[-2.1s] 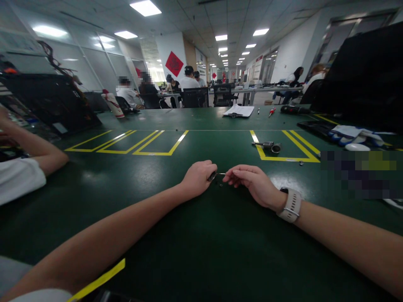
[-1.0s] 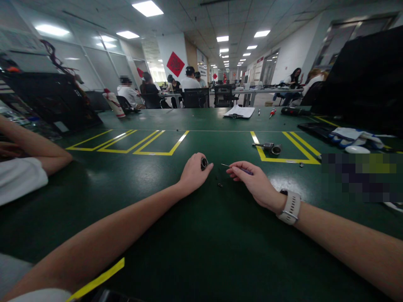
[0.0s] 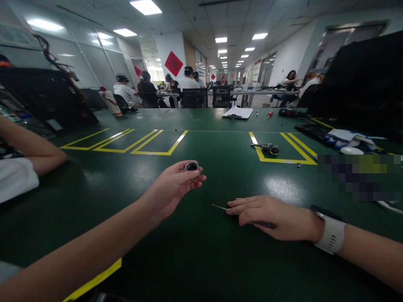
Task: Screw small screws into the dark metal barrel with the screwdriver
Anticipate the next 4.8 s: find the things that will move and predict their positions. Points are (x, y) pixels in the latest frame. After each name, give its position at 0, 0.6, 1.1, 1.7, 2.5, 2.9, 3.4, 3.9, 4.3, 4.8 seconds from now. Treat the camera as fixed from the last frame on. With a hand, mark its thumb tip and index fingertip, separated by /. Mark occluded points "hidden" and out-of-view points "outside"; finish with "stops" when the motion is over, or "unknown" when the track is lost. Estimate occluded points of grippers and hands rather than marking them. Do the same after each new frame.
dark metal barrel: (191, 168) (218, 188) (220, 193) (218, 191) (219, 193) (220, 197) (218, 197) (220, 198) (221, 199) (221, 200)
purple-handled screwdriver: (247, 218) (265, 191) (266, 192) (277, 202) (263, 220) (259, 226) (261, 226) (261, 228) (262, 228) (261, 231)
left hand: (200, 173)/(200, 166) (224, 199)/(222, 180) (221, 202)/(222, 184) (222, 198)/(221, 181) (224, 199)/(223, 183) (225, 200)/(226, 187) (224, 203)/(225, 188) (225, 204)/(226, 189) (227, 204)/(228, 190) (227, 205)/(229, 190)
right hand: (251, 226)/(234, 236) (258, 174)/(266, 194) (257, 175)/(268, 196) (263, 191)/(264, 213) (252, 222)/(248, 231) (247, 224)/(242, 234) (248, 227)/(246, 237) stops

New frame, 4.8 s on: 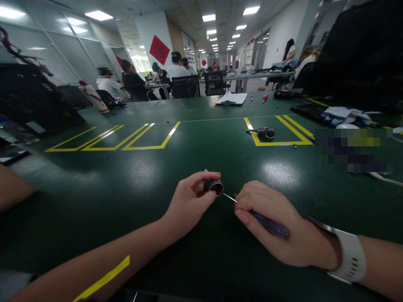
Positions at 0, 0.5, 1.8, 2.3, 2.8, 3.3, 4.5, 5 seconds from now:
purple-handled screwdriver: (255, 215) (254, 217) (254, 224) (252, 236) (251, 237) (285, 202) (277, 209) (268, 209)
right hand: (242, 215)/(237, 223) (240, 218)/(236, 225) (241, 227)/(238, 233) (241, 232)/(236, 239) (240, 235)/(236, 238) (261, 191)/(269, 217) (250, 194)/(253, 213) (245, 201)/(247, 214)

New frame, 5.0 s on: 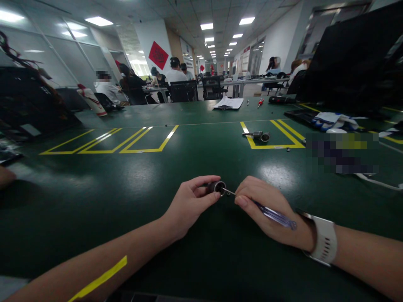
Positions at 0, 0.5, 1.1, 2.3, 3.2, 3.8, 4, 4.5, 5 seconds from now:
purple-handled screwdriver: (259, 207) (258, 209) (257, 217) (261, 218) (256, 206) (253, 206) (251, 210) (251, 214) (251, 217)
right hand: (239, 200)/(241, 212) (235, 201)/(236, 212) (236, 208)/(234, 214) (238, 208)/(240, 220) (233, 200)/(233, 207) (232, 201)/(230, 205) (230, 205)/(230, 208) (230, 208)/(228, 212) (230, 207)/(228, 213)

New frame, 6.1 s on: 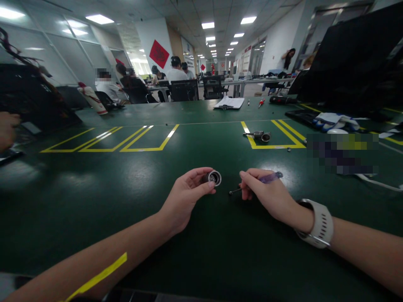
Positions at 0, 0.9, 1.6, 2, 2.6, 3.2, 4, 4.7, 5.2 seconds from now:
dark metal barrel: (214, 178) (213, 179) (215, 180) (211, 177) (216, 186) (214, 190) (200, 150) (201, 151) (203, 155)
purple-handled screwdriver: (257, 184) (254, 184) (246, 198) (253, 209) (254, 213) (252, 218) (234, 145) (224, 154) (223, 155)
left hand: (217, 183)/(215, 170) (215, 182)/(213, 171) (216, 182)/(216, 173) (212, 177)/(212, 170) (219, 188)/(220, 177) (218, 190)/(220, 181) (205, 157)/(203, 148) (209, 156)/(205, 156) (211, 157)/(206, 158)
right hand: (239, 173)/(241, 190) (237, 172)/(237, 189) (228, 191)/(235, 202) (233, 202)/(233, 206) (231, 205)/(230, 210) (229, 209)/(230, 215) (221, 147)/(222, 147) (218, 152)/(212, 157) (222, 151)/(218, 156)

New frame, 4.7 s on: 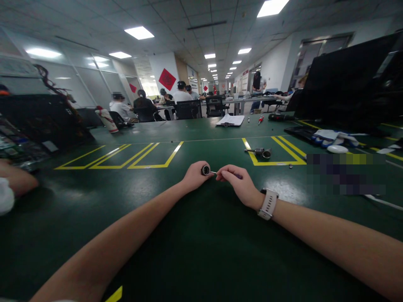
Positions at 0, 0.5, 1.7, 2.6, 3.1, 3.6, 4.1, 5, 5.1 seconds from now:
right hand: (221, 172)/(216, 176) (225, 170)/(221, 176) (224, 166)/(220, 174) (224, 168)/(220, 175) (227, 165)/(222, 173) (228, 164)/(222, 172) (227, 166)/(223, 174) (231, 165)/(226, 173) (231, 165)/(227, 174)

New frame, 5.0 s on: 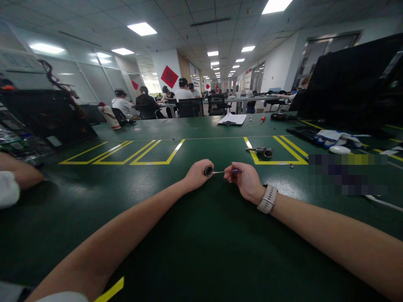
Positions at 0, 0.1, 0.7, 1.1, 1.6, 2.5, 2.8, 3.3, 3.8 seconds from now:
right hand: (232, 163)/(227, 170) (232, 163)/(228, 171) (234, 162)/(230, 171) (233, 163)/(231, 173) (230, 160)/(227, 169) (223, 167)/(222, 178) (228, 161)/(224, 172) (228, 162)/(225, 172) (226, 164)/(223, 174)

